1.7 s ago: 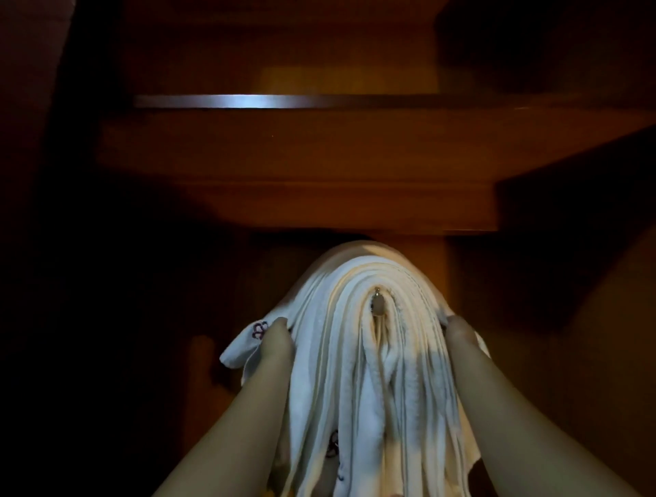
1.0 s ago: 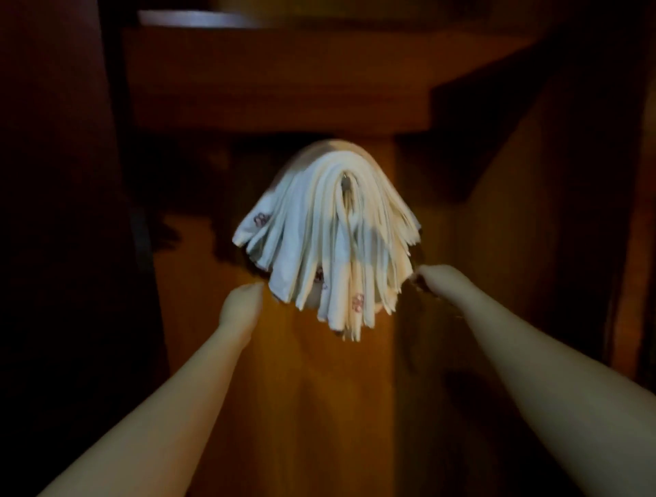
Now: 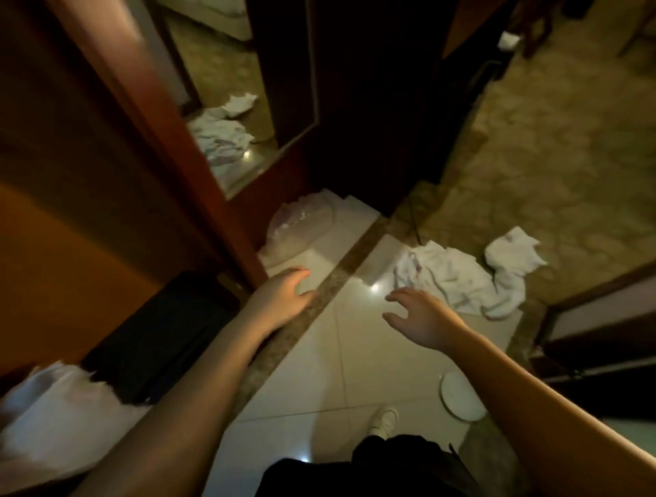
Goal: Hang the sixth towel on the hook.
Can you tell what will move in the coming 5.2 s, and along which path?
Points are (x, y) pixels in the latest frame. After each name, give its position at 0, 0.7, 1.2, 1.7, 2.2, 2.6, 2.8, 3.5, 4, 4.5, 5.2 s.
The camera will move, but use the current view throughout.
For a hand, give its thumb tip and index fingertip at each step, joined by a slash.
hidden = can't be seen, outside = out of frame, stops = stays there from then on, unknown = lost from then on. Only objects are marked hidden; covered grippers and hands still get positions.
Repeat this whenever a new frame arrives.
white towel with red flower logo: (443, 273) (443, 273) (443, 273) (443, 273) (448, 273) (473, 236) (483, 213) (494, 126) (493, 125) (437, 166) outside
left hand: (315, 289)/(308, 267) (424, 234)/(419, 237) (429, 236)/(423, 240) (440, 263)/(437, 261) (439, 282)/(437, 285) (472, 240)/(466, 243) (485, 214)/(477, 214) (489, 93)/(486, 90) (395, 106)/(382, 107) (242, 121)/(246, 117) outside
right hand: (382, 314)/(386, 297) (497, 284)/(497, 289) (474, 262)/(473, 266) (450, 273)/(459, 271) (446, 282)/(445, 283) (475, 237)/(477, 238) (490, 208)/(488, 210) (601, 41)/(594, 28) outside outside (120, 303)/(124, 303)

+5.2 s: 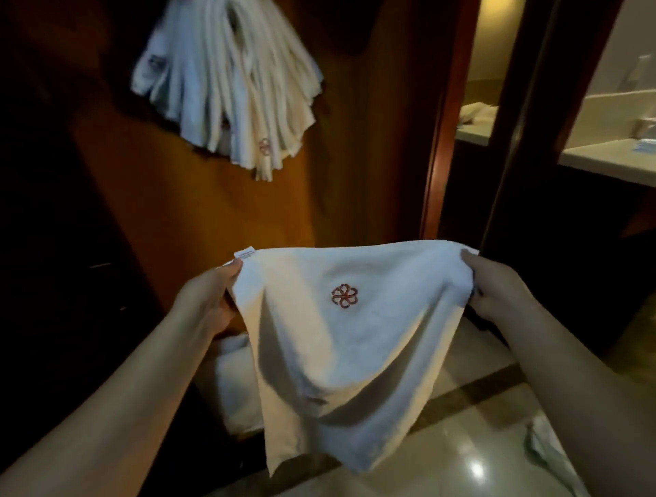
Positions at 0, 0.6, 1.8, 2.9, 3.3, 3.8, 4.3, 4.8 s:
white towel with red flower logo: (343, 348) (191, 463) (245, 396) (220, 374) (220, 400) (232, 416) (221, 446) (203, 434)
left hand: (244, 265)/(248, 266) (187, 331)/(204, 325) (156, 315)/(141, 309) (96, 246)/(101, 244) (122, 264)/(128, 265) (159, 341)/(174, 326) (208, 357)/(231, 372) (205, 360)/(227, 364)
right hand: (458, 255)/(450, 259) (215, 327)/(192, 327) (299, 251)/(282, 258) (330, 210)/(307, 214) (282, 294)/(267, 285) (283, 292)/(265, 288) (261, 350)/(246, 362) (235, 370)/(217, 362)

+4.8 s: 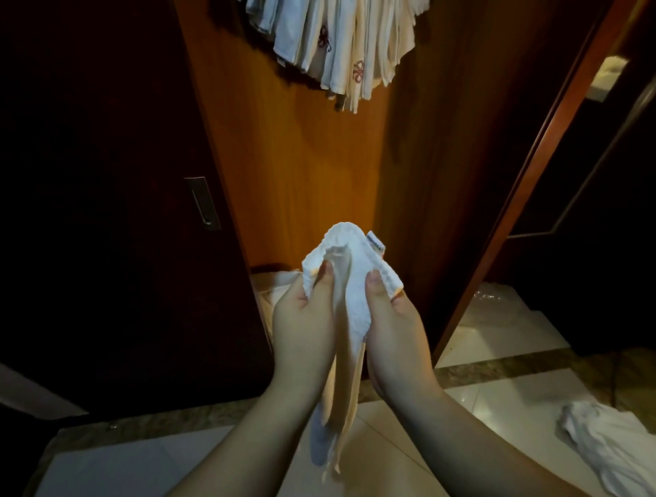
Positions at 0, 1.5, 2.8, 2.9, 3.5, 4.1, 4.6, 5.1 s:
white towel with red flower logo: (348, 323) (365, 277) (387, 277) (390, 247) (382, 111) (388, 141) (360, 153) (362, 156)
left hand: (330, 265)/(351, 273) (366, 170)/(362, 170) (327, 165)/(340, 201) (329, 158)/(339, 184) (363, 201)/(332, 156) (259, 220)/(264, 219) (250, 219)/(249, 195) (208, 198)/(214, 189)
right hand: (368, 276)/(342, 269) (378, 248)/(348, 268) (425, 162)/(379, 180) (431, 139)/(388, 153) (394, 34)/(392, 54) (475, 32)/(472, 54) (483, 52)/(458, 68) (472, 98)/(459, 105)

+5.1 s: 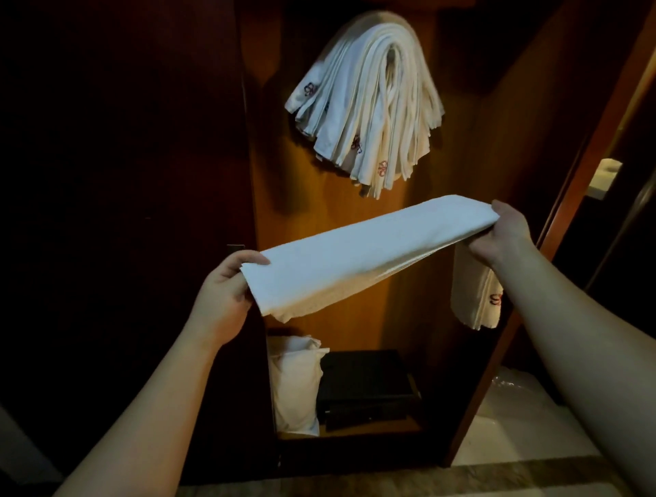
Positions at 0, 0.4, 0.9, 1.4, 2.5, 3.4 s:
white towel with red flower logo: (390, 244) (391, 242) (395, 209) (384, 148) (401, 63) (393, 11)
left hand: (258, 269)/(268, 264) (263, 269)/(259, 284) (300, 326)/(298, 303) (333, 237)/(344, 237) (326, 63)/(335, 73) outside/(335, 8)
right hand: (482, 203)/(471, 206) (487, 198)/(466, 200) (471, 156)/(438, 164) (399, 104)/(390, 122) (474, 61)/(467, 73) outside/(433, 15)

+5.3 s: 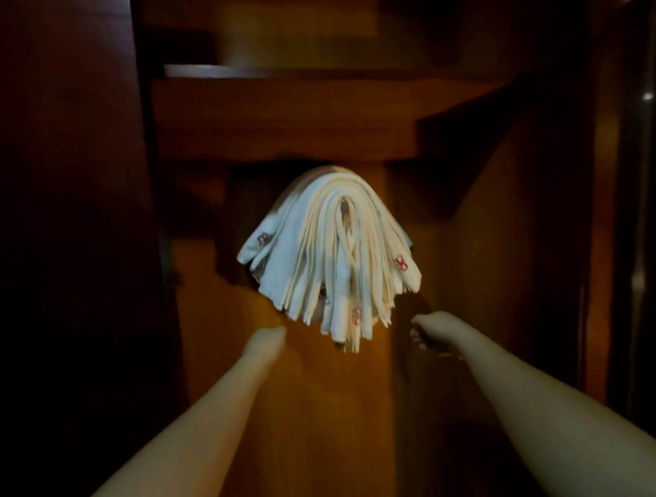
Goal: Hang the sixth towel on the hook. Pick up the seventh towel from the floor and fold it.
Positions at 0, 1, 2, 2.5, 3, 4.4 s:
left hand: (283, 330)/(283, 338) outside outside outside outside outside
right hand: (414, 323)/(412, 337) outside outside outside outside outside

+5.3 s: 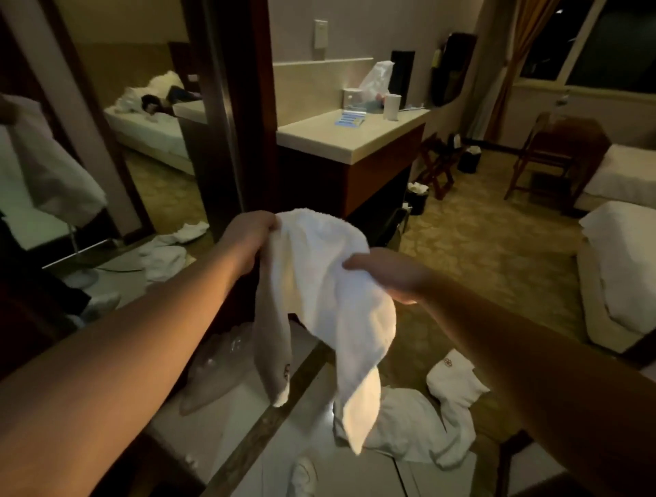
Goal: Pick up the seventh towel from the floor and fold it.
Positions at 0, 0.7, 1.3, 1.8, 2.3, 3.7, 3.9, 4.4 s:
white towel with red flower logo: (328, 297) outside hidden hidden hidden hidden hidden hidden
left hand: (280, 223)/(282, 224) outside unknown
right hand: (341, 264)/(337, 271) outside unknown

